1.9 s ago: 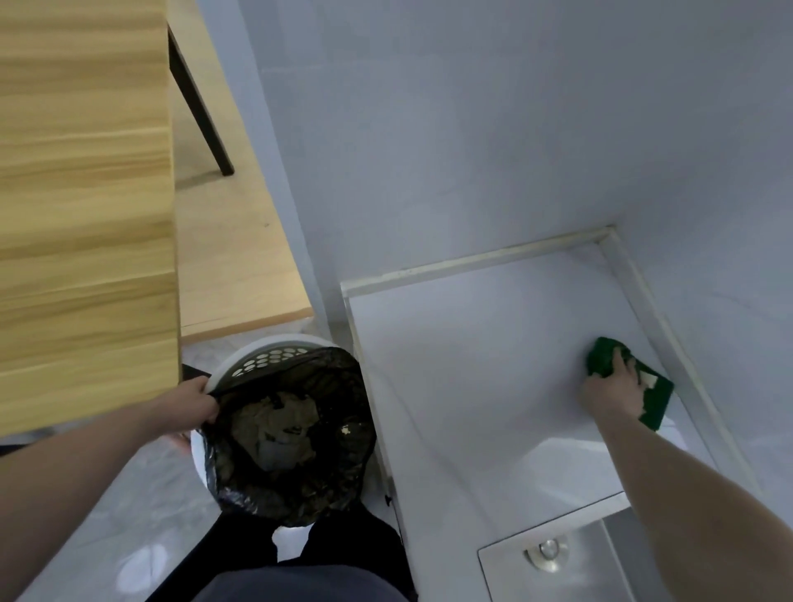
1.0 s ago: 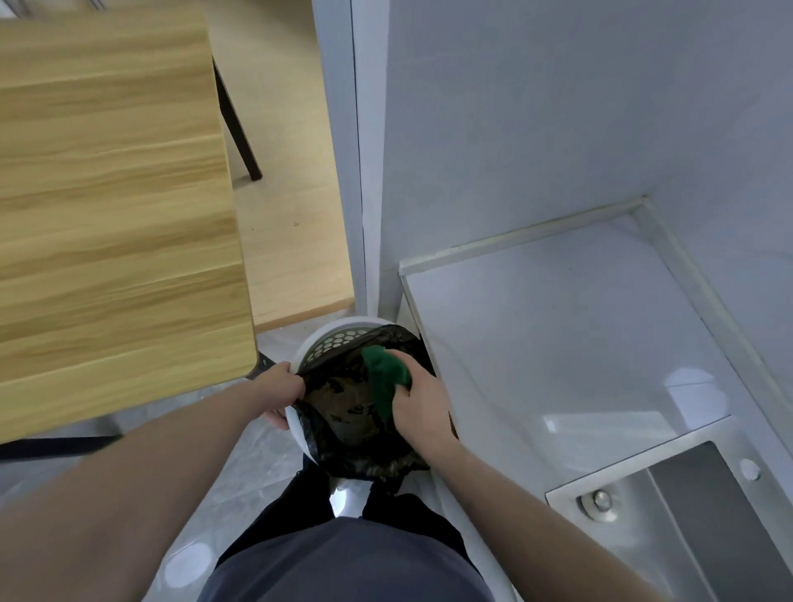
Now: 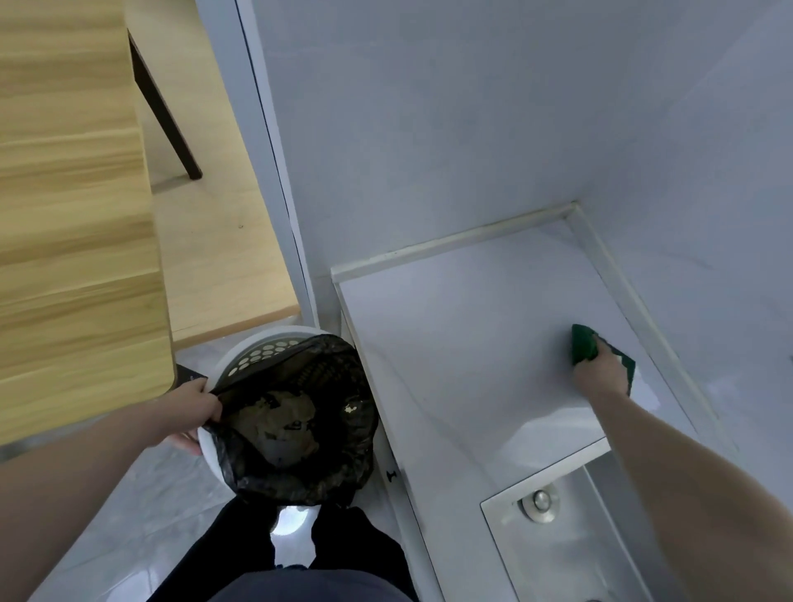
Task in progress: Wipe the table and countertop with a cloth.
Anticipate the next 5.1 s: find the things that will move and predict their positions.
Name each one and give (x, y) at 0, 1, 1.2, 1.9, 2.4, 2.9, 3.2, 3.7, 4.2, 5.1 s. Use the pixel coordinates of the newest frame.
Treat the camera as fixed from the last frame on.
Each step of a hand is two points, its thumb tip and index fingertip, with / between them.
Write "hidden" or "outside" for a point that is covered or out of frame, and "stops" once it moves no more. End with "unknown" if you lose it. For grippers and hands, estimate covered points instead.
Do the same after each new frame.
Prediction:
green cleaning cloth: (598, 353) (446, 293) (386, 346) (515, 356) (424, 367) (357, 400) (484, 433) (448, 482) outside outside
white trash bin with black liner: (289, 416) (288, 412) (291, 420) (293, 420) (293, 421) (290, 418) (292, 432) (302, 483) (329, 558) (320, 589)
left hand: (205, 416)/(218, 406) (205, 416)/(217, 401) (209, 434)/(220, 415) (208, 439)/(219, 423) (208, 438)/(221, 421) (208, 428)/(218, 415) (210, 428)/(217, 418) (222, 471)/(240, 455) (239, 559)/(251, 535) (226, 594)/(241, 570)
right hand: (588, 372)/(594, 335) (430, 331)/(420, 292) (379, 391)/(356, 356) (533, 381)/(524, 342) (418, 398)/(412, 361) (377, 421)/(361, 384) (505, 459)/(502, 425) (434, 529)/(445, 483) outside/(487, 601) (481, 600)/(516, 591)

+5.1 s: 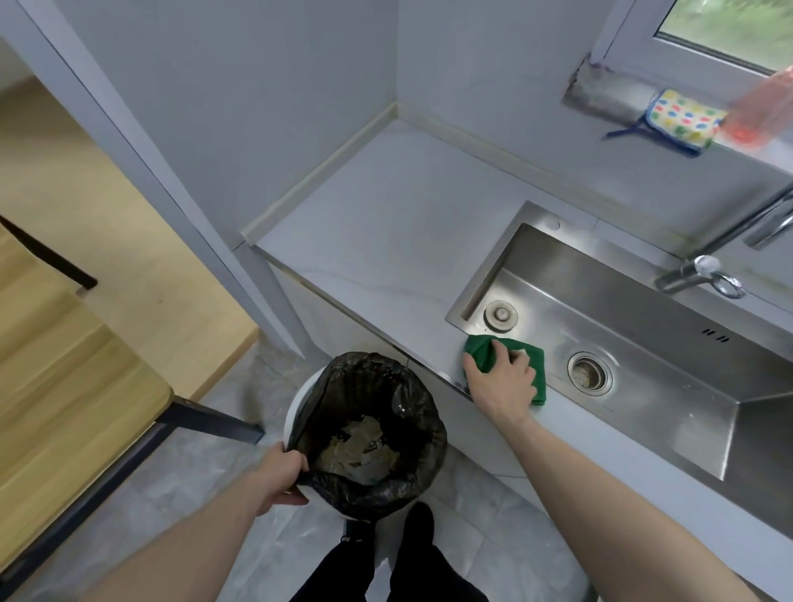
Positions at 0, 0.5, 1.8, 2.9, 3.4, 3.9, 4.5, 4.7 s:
green cleaning cloth: (507, 364) (523, 389) (754, 540) outside outside outside outside outside
white trash bin with black liner: (367, 434) (387, 442) (590, 588) outside outside outside outside outside
left hand: (298, 472)/(302, 458) (320, 465)/(326, 450) outside/(510, 595) outside outside outside outside outside
right hand: (468, 357)/(492, 346) (503, 410)/(521, 384) (747, 555)/(734, 516) outside outside outside outside outside

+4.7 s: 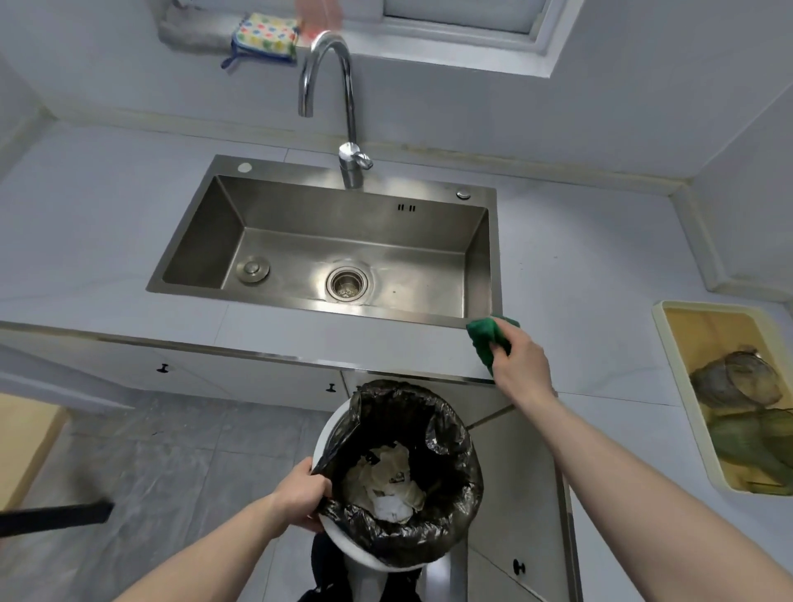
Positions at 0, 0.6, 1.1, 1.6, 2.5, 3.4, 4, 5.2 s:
green cleaning cloth: (488, 338) (486, 352) (436, 338) (403, 454) (420, 453) (515, 313) (527, 205) (533, 196)
white trash bin with black liner: (398, 475) (399, 463) (376, 459) (370, 480) (385, 472) (396, 458) stops
left hand: (320, 498)/(329, 478) (322, 488)/(331, 469) (309, 500)/(316, 478) (321, 503)/(327, 488) (362, 484)/(350, 474) (417, 320)/(411, 299) (417, 291)/(403, 280) (411, 296)/(401, 315)
right hand: (497, 345)/(487, 320) (498, 361)/(484, 332) (447, 350)/(429, 320) (412, 458)/(402, 435) (426, 454)/(422, 435) (524, 320)/(521, 294) (541, 210)/(536, 191) (517, 202)/(519, 188)

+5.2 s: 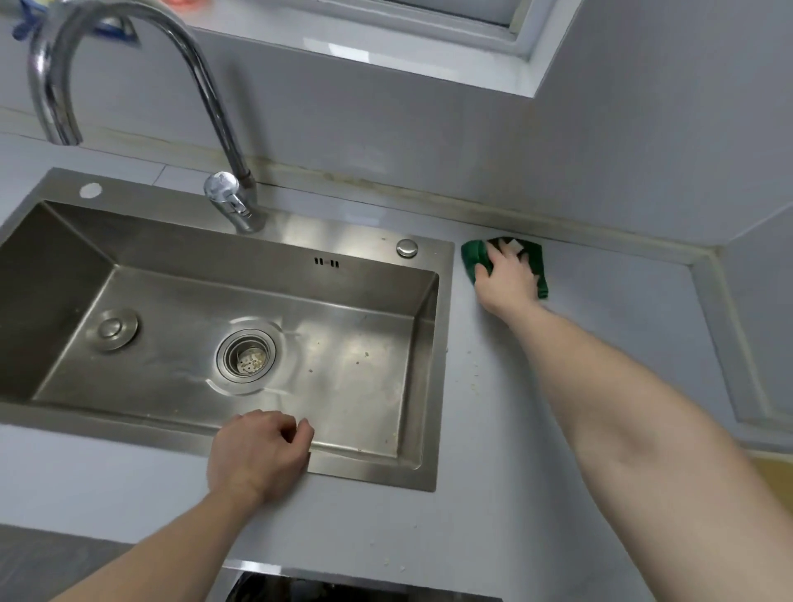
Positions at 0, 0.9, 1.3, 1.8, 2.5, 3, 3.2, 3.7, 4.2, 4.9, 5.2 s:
green cleaning cloth: (503, 261) (592, 302) (594, 348) (602, 348) (486, 422) (622, 419) (622, 428) (604, 597) (583, 447) outside outside
right hand: (480, 268)/(486, 246) (614, 314)/(611, 291) (578, 365)/(584, 338) (617, 364)/(620, 339) (472, 450)/(455, 419) (645, 441)/(634, 404) (630, 442)/(622, 414) outside/(589, 578) (599, 457)/(595, 431) outside outside

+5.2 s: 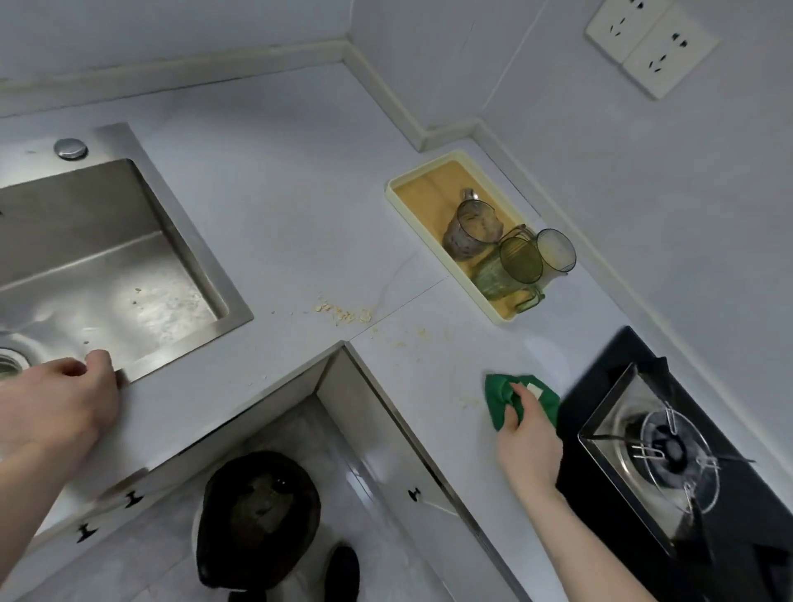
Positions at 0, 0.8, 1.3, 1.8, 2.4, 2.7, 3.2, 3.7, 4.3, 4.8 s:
green cleaning cloth: (518, 397) (381, 291) (437, 302) (336, 280) (286, 404) (272, 507) (310, 504) (321, 497) (397, 352) (370, 269)
white trash bin with black liner: (258, 520) (258, 520) (258, 520) (258, 520) (258, 520) (258, 520) (260, 518) (278, 532) (315, 532) (314, 473)
left hand: (90, 359)/(95, 397) (87, 357)/(93, 397) (89, 354)/(95, 392) (88, 354)/(96, 393) (134, 464)/(137, 453) (198, 581)/(198, 570) (233, 562)/(209, 572) (228, 570)/(219, 572) outside (269, 557)/(268, 561)
right hand: (512, 410)/(515, 386) (380, 320)/(375, 285) (420, 316)/(425, 285) (338, 306)/(311, 278) (299, 420)/(274, 387) (287, 519)/(260, 497) (316, 508)/(305, 490) (329, 502)/(312, 480) (408, 363)/(395, 330) (366, 283)/(361, 258)

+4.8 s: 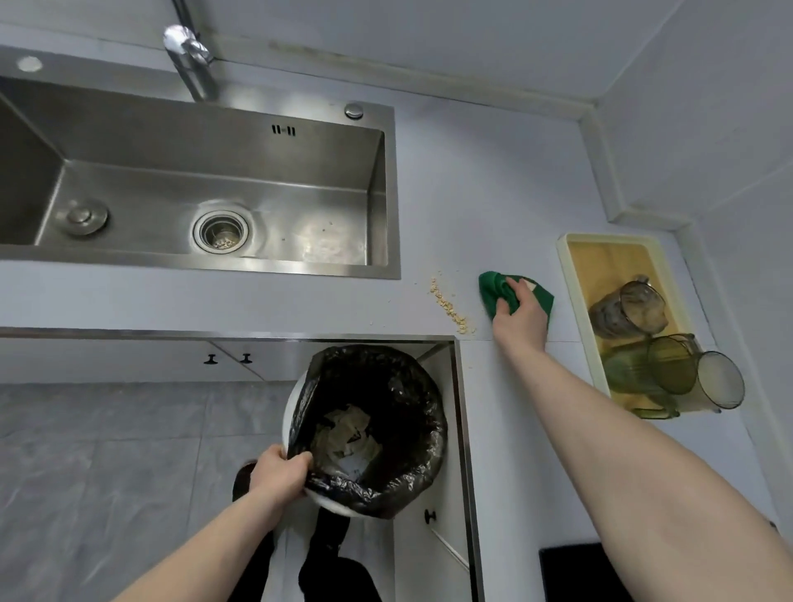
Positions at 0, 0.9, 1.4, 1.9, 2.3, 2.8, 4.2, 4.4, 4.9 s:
green cleaning cloth: (512, 293) (407, 347) (466, 260) (413, 286) (379, 367) (501, 309) (327, 396) (433, 385) (547, 438)
white trash bin with black liner: (365, 431) (371, 431) (374, 433) (371, 432) (370, 432) (375, 432) (343, 436) (356, 434) (369, 449)
left hand: (307, 462)/(301, 466) (308, 465)/(305, 466) (306, 466)/(304, 462) (302, 460)/(299, 456) (298, 458)/(292, 452) (304, 457)/(300, 448) (267, 460)/(269, 456) (281, 457)/(281, 451) (294, 450)/(298, 442)
right hand: (502, 302)/(508, 280) (421, 368)/(393, 348) (478, 275)/(468, 245) (413, 306)/(394, 282) (396, 376)/(368, 363) (500, 324)/(495, 300) (355, 399)/(325, 383) (454, 401)/(439, 370) (540, 465)/(537, 437)

